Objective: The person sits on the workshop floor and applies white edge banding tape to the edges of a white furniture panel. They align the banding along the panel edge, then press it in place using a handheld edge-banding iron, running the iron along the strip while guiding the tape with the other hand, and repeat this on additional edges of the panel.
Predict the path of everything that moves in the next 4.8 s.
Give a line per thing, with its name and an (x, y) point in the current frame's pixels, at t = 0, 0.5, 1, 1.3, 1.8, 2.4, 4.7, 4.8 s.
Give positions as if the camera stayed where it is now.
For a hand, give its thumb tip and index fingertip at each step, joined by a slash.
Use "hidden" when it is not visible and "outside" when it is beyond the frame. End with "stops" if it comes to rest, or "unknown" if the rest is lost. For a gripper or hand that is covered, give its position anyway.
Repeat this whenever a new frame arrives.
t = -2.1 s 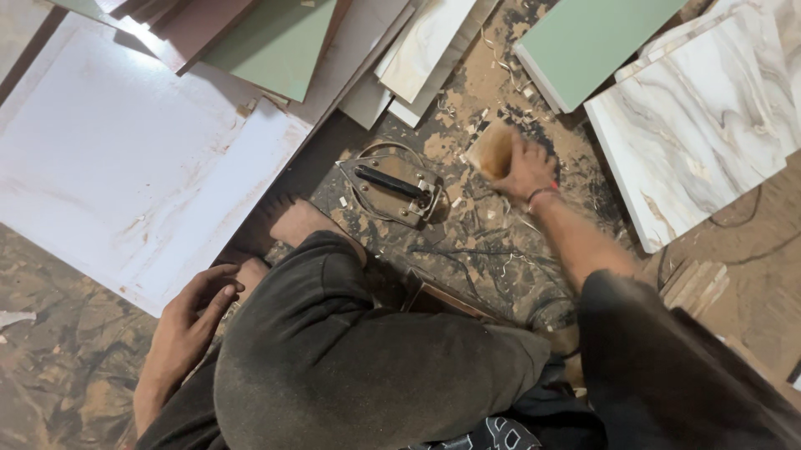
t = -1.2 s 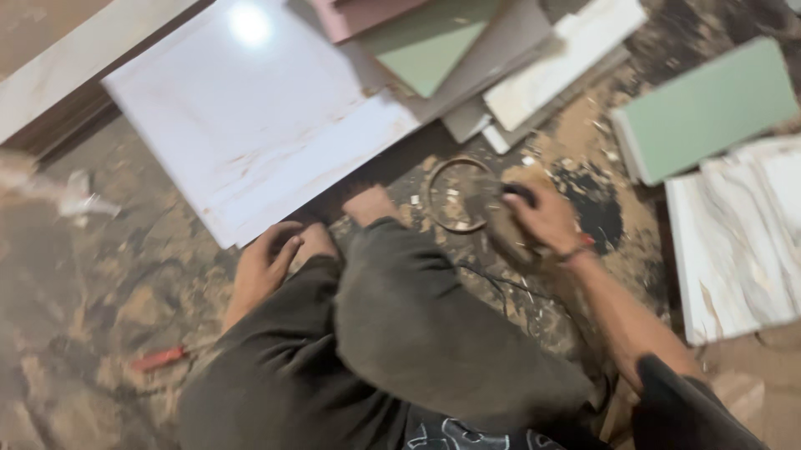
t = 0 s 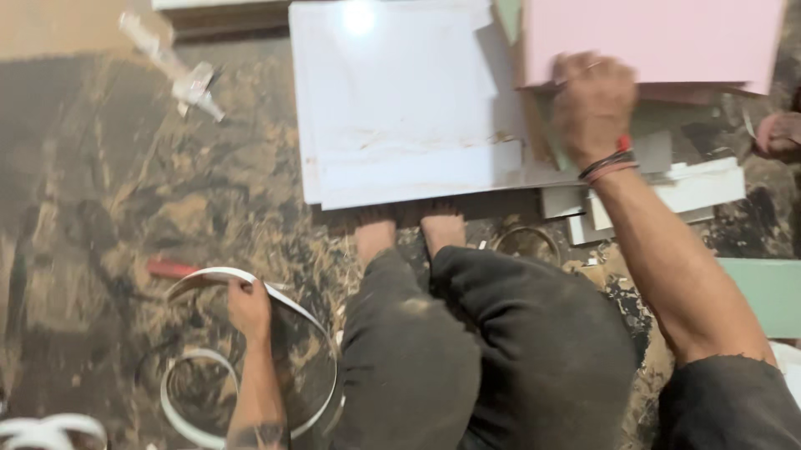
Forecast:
white edge banding strip: (269, 290) (358, 242) (373, 240) (354, 245) (404, 197) (414, 159) hidden hidden
pink laminated panel: (651, 41) (629, 44) (493, 155) (478, 155) (432, 160) (427, 163) hidden hidden
left hand: (257, 271)/(249, 273) (365, 264)/(364, 257) (371, 258)/(364, 241) (353, 262)/(347, 243) (379, 227)/(377, 197) (367, 181)/(359, 162) unknown
right hand: (567, 96)/(567, 68) (541, 102)/(532, 68) (402, 172)/(379, 160) (450, 163)/(441, 158) (441, 162)/(426, 142) (471, 158)/(468, 138) outside outside

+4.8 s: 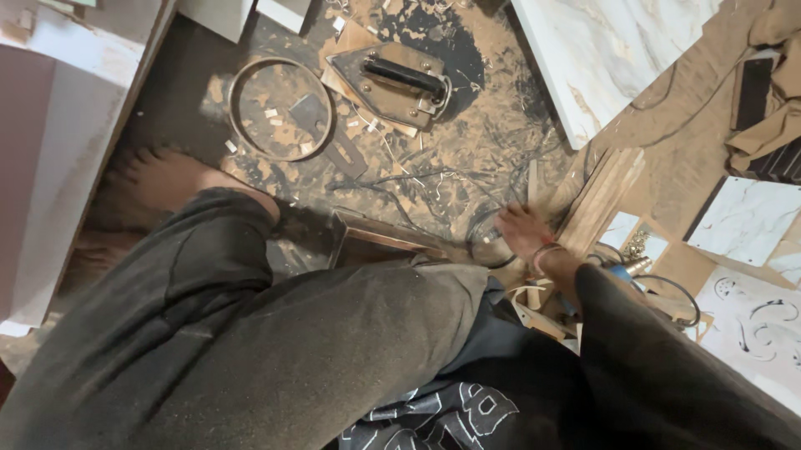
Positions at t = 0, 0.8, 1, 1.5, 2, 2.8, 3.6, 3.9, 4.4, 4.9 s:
metal clothes iron with black handle: (396, 82) (396, 82) (396, 82) (396, 82) (396, 82) (399, 81) outside outside outside outside
black power cord with connector: (492, 231) (484, 232) (478, 145) (456, 91) (454, 87) hidden (224, 24) outside outside outside
right hand: (502, 231)/(494, 222) (496, 238)/(498, 225) (493, 142)/(489, 130) (472, 78)/(476, 76) (469, 72)/(475, 69) (412, 57)/(417, 39) outside outside outside outside

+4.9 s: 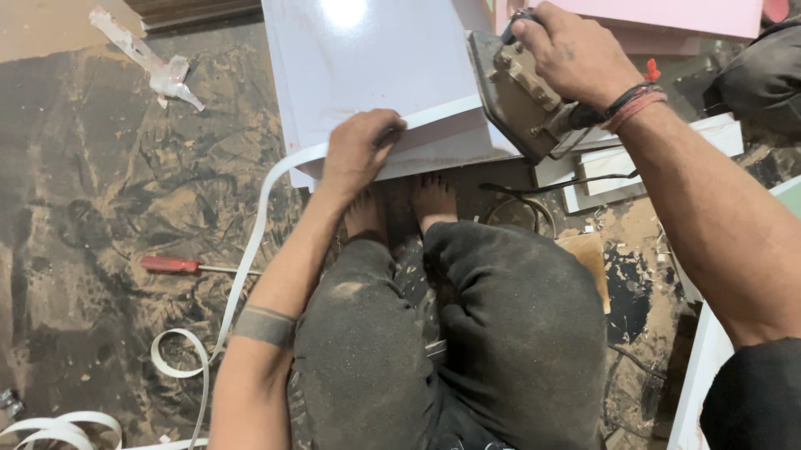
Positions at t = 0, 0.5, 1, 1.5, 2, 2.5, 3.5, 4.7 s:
metal clothes iron with black handle: (521, 96) (520, 98) (484, 101) (553, 82) (405, 123) (553, 80) (365, 133) (359, 132)
white edge banding strip: (419, 117) (443, 113) (404, 123) (416, 117) (354, 135) (414, 119) (309, 150) (252, 220)
pink laminated panel: (428, 132) (448, 129) (416, 136) (434, 127) (360, 151) (433, 128) (474, 112) (474, 106)
black power cord with connector: (582, 119) (580, 124) (540, 129) (608, 109) (461, 144) (609, 107) (417, 158) (407, 158)
left hand: (399, 135)/(400, 124) (425, 128)/(426, 120) (365, 145)/(361, 140) (338, 149)/(337, 140) (339, 149)/(336, 139) (322, 153)/(320, 149) (304, 145)/(304, 138) (306, 148)/(302, 143)
right hand: (522, 27)/(530, 27) (523, 26)/(529, 29) (475, 40)/(489, 28) (556, 11)/(567, 15) (375, 61)/(400, 60) (552, 13)/(560, 13) (314, 80)/(347, 81) (305, 83)/(339, 77)

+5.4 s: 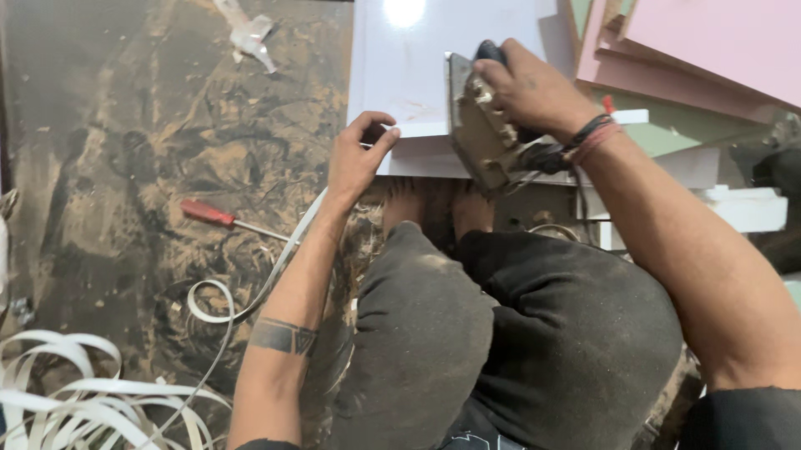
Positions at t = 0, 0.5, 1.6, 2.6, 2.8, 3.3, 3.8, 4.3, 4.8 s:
metal clothes iron with black handle: (491, 125) (647, 116) (660, 129) (668, 309) (650, 307) (677, 269) stops
white edge banding strip: (422, 129) (486, 128) (486, 131) (498, 132) (499, 131) (484, 129) (489, 113) (514, 122) (492, 122)
pink laminated panel: (438, 143) (499, 142) (505, 152) (502, 148) (502, 148) (499, 149) (502, 126) (516, 132) (496, 132)
black power cord with connector: (543, 159) (679, 157) (659, 169) (577, 287) (569, 273) stops
left hand: (393, 131)/(390, 126) (395, 133)/(393, 129) (390, 135)/(387, 133) (401, 148)/(398, 135) (398, 148)/(396, 136) (397, 140)/(396, 129) (398, 114)/(398, 115) (397, 125)/(399, 126) (421, 141)/(423, 107)
right hand: (482, 67)/(502, 71) (648, 51)/(653, 69) (636, 69)/(638, 65) (664, 281)/(659, 287) (644, 281)/(640, 285) (541, 132)/(553, 124) (516, 71)/(526, 91) (416, 130)/(419, 81) (550, 139)/(565, 87)

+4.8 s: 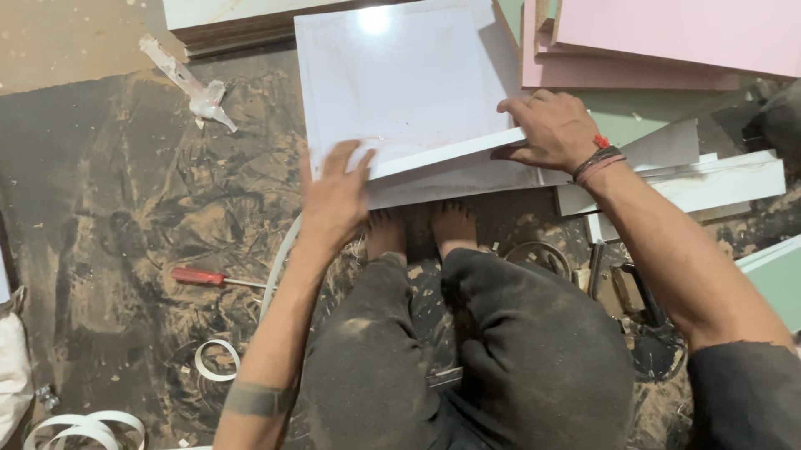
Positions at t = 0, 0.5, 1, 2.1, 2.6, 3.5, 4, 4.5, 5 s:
white edge banding strip: (438, 154) (381, 168) (472, 147) (478, 155) (472, 156) (488, 145) (450, 164) (415, 129) (513, 112)
pink laminated panel: (444, 162) (466, 156) (477, 155) (483, 164) (477, 165) (487, 154) (456, 172) (425, 159) (503, 148)
left hand: (370, 187)/(365, 154) (462, 174)/(463, 112) (376, 188)/(367, 168) (388, 193)/(373, 173) (390, 193)/(373, 174) (393, 185)/(381, 163) (392, 195)/(381, 164) (394, 167)/(378, 144) (471, 147)/(462, 111)
right hand: (502, 158)/(507, 103) (502, 154)/(510, 110) (372, 200)/(366, 141) (579, 124)/(593, 128) (577, 125)/(580, 125) (391, 148)/(399, 111) (518, 110)/(523, 110) (468, 159)/(471, 129) (524, 154)/(527, 127)

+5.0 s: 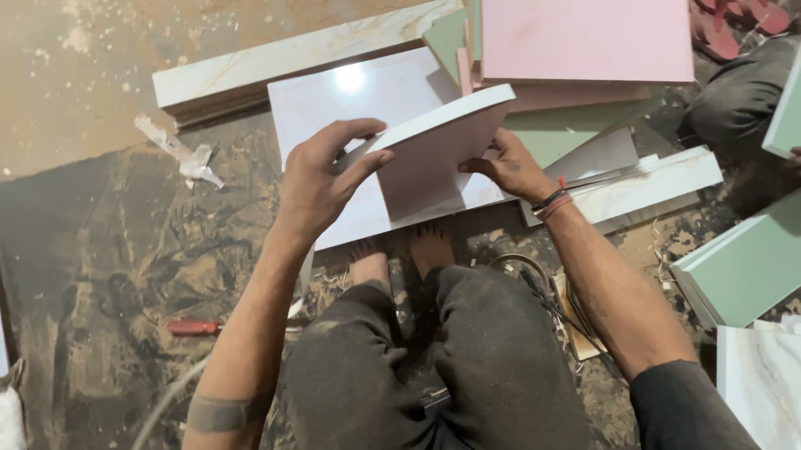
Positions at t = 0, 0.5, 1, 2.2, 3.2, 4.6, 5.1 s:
metal clothes iron with black handle: (581, 306) (581, 306) (600, 304) (470, 177) (390, 187) (427, 178) (496, 169)
white edge banding strip: (419, 124) (439, 134) (463, 136) (408, 149) (397, 145) (374, 222) (391, 144)
pink laminated panel: (436, 160) (447, 162) (465, 173) (421, 188) (411, 189) (426, 208) (425, 197)
black power cord with connector: (528, 280) (528, 280) (528, 280) (599, 159) (551, 159) hidden hidden
left hand: (392, 154)/(381, 129) (389, 163)/(383, 146) (411, 151)/(406, 135) (406, 157)/(398, 140) (397, 148)/(391, 142) (380, 160)/(383, 159) (382, 159)/(389, 149)
right hand: (465, 167)/(464, 144) (535, 185)/(548, 162) (582, 264)/(588, 269) (458, 41)/(491, 60) (415, 41)/(445, 57) (354, 68)/(358, 66) (416, 52)/(433, 52)

